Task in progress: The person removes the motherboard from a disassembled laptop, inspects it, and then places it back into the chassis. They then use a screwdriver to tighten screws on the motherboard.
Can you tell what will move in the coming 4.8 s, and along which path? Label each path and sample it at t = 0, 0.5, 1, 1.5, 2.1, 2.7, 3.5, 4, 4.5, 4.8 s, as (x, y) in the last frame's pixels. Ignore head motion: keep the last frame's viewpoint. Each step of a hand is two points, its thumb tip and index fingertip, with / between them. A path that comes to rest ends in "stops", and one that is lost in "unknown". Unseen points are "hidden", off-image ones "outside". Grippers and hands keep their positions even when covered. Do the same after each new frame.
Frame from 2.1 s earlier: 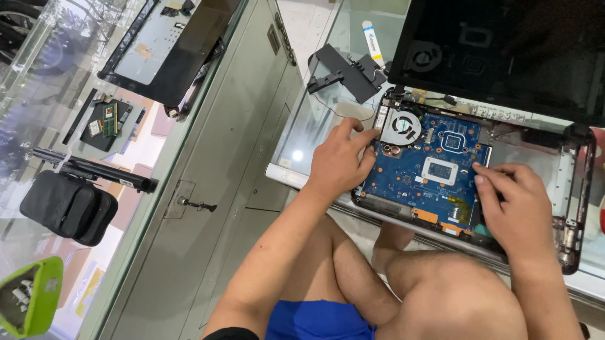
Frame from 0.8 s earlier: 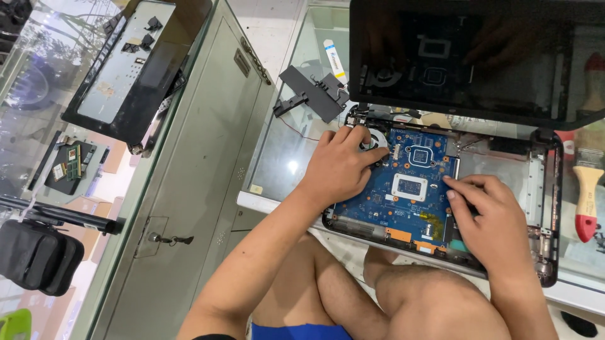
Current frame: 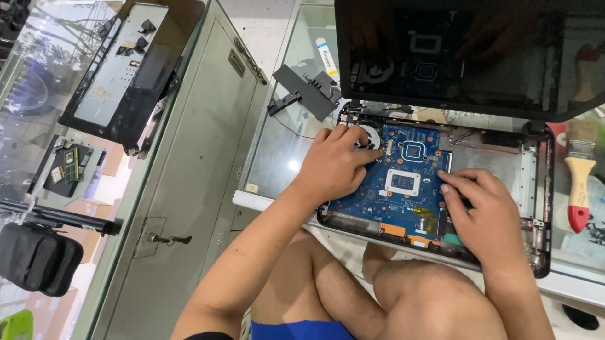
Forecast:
blue laptop motherboard with fan: (390, 179) (390, 178) (390, 178) (392, 177) (391, 177) (397, 178) (395, 140) (390, 141) (387, 148) (380, 145)
left hand: (361, 161)/(380, 153) (356, 154)/(372, 154) (367, 147)/(378, 155) (357, 159)/(377, 150) (332, 156)/(356, 137) (325, 191)/(329, 166) (325, 165)/(333, 133) (323, 167)/(328, 137) stops
right hand: (447, 188)/(441, 174) (449, 188)/(443, 174) (449, 187)/(443, 173) (456, 185)/(457, 170) (460, 184)/(453, 170) (461, 182)/(457, 167) (459, 161)/(451, 146) (442, 199)/(444, 156) (439, 205)/(442, 159) (446, 201)/(448, 166)

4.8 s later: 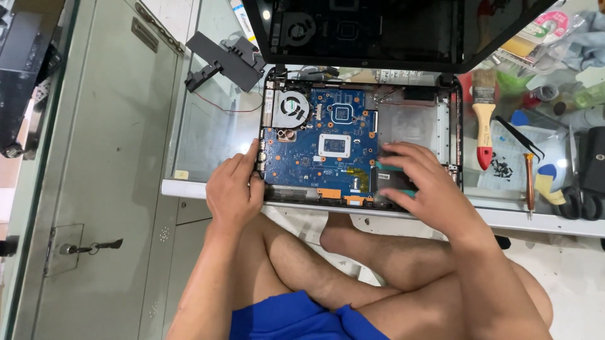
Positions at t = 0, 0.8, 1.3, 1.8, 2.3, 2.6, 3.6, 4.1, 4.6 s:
left hand: (254, 174)/(258, 143) (253, 174)/(256, 143) (253, 168)/(257, 138) (237, 169)/(239, 136) (235, 168)/(246, 151) (234, 170)/(247, 151) (244, 165)/(253, 149) (245, 165)/(246, 145) (233, 174)/(238, 154)
right hand: (380, 194)/(378, 160) (368, 182)/(368, 166) (381, 208)/(383, 183) (373, 215)/(384, 188) (363, 211)/(376, 178) (355, 204)/(366, 164) (354, 189)/(361, 162) (378, 191)/(383, 171) (418, 178)/(423, 175)

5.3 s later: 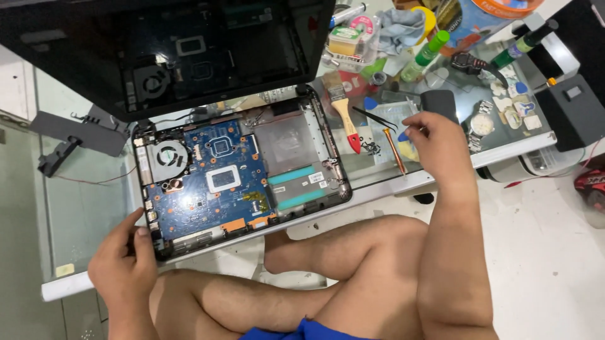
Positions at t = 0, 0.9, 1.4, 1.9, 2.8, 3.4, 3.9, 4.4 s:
orange precision screwdriver: (394, 151) (386, 142) (385, 119) (224, 227) (58, 245) (63, 247) (61, 250) (66, 250)
left hand: (140, 231)/(140, 211) (141, 239)/(138, 219) (141, 232)/(137, 211) (240, 224)/(231, 191) (40, 253)/(57, 241) (50, 256)/(63, 240) (46, 251)/(69, 239) (49, 252)/(72, 235)
right hand: (411, 129)/(404, 125) (392, 153)/(392, 144) (392, 130)/(388, 126) (253, 225)/(240, 225) (391, 153)/(384, 147) (389, 148)/(383, 145) (376, 143)/(376, 141) (384, 125)/(385, 128)

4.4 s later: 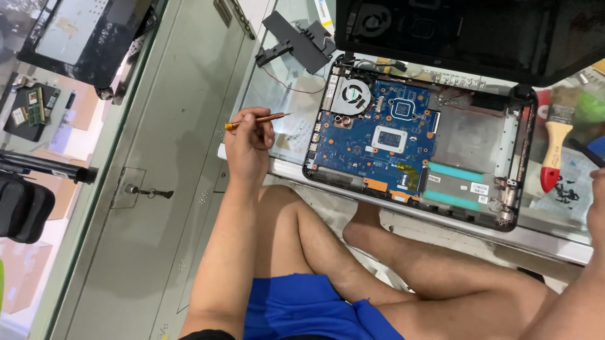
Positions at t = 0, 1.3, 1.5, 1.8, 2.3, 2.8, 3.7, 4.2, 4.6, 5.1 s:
orange precision screwdriver: (257, 120) (266, 118) (278, 122) (320, 151) (388, 170) (393, 172) stops
left hand: (249, 115)/(265, 111) (269, 119)/(273, 110) (282, 121)/(289, 111) (338, 146)/(345, 138) (399, 166)/(404, 173) (403, 168)/(407, 173) (407, 172)/(410, 174) (414, 176)/(415, 178) (414, 176)/(414, 179) (408, 172)/(411, 176)

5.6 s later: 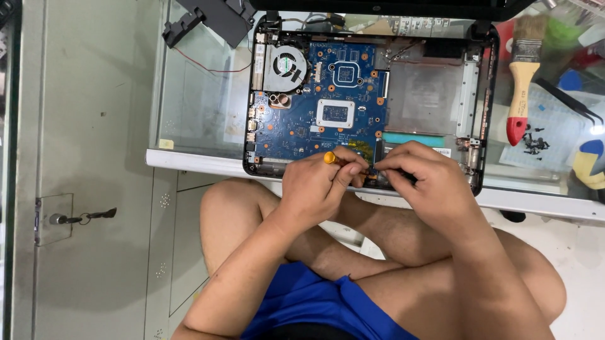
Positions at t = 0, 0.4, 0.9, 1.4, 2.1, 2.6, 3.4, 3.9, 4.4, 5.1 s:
orange precision screwdriver: (344, 163) (373, 173) (394, 177) (405, 175) (397, 176) (395, 176) (391, 174) (390, 172) (385, 164) (200, 127)
left hand: (358, 163)/(363, 164) (376, 176)/(378, 169) (379, 184)/(377, 164) (411, 181)/(423, 166) (408, 187)/(412, 170) (404, 186)/(405, 172) (397, 184)/(402, 169) (395, 183)/(401, 166) (395, 173)/(395, 159) (215, 153)/(207, 132)
right hand: (387, 170)/(379, 167) (391, 169)/(380, 158) (384, 182)/(382, 169) (386, 182)/(390, 183) (380, 182)/(387, 175) (387, 176)/(387, 177) (382, 175)/(383, 174) (385, 176)/(386, 179) (376, 189)/(387, 134) (388, 167)/(391, 129)

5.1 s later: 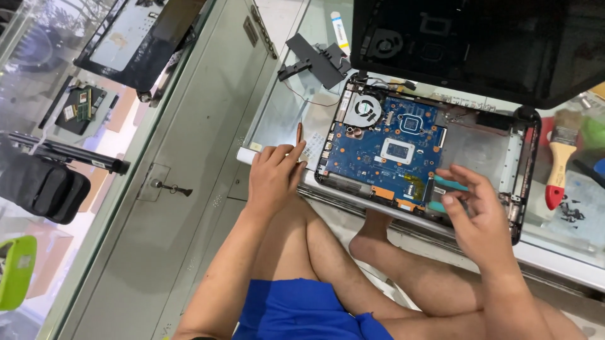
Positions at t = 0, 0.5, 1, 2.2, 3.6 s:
orange precision screwdriver: (299, 140) (302, 139) (298, 139) (298, 151) (299, 156)
left hand: (302, 161)/(303, 144) (305, 166)/(308, 149) (292, 145)/(306, 139) (301, 154)/(305, 153) (303, 155)/(311, 156)
right hand: (446, 195)/(451, 168) (446, 195)/(450, 172) (508, 211)/(503, 197) outside/(599, 231) (600, 228)/(590, 216)

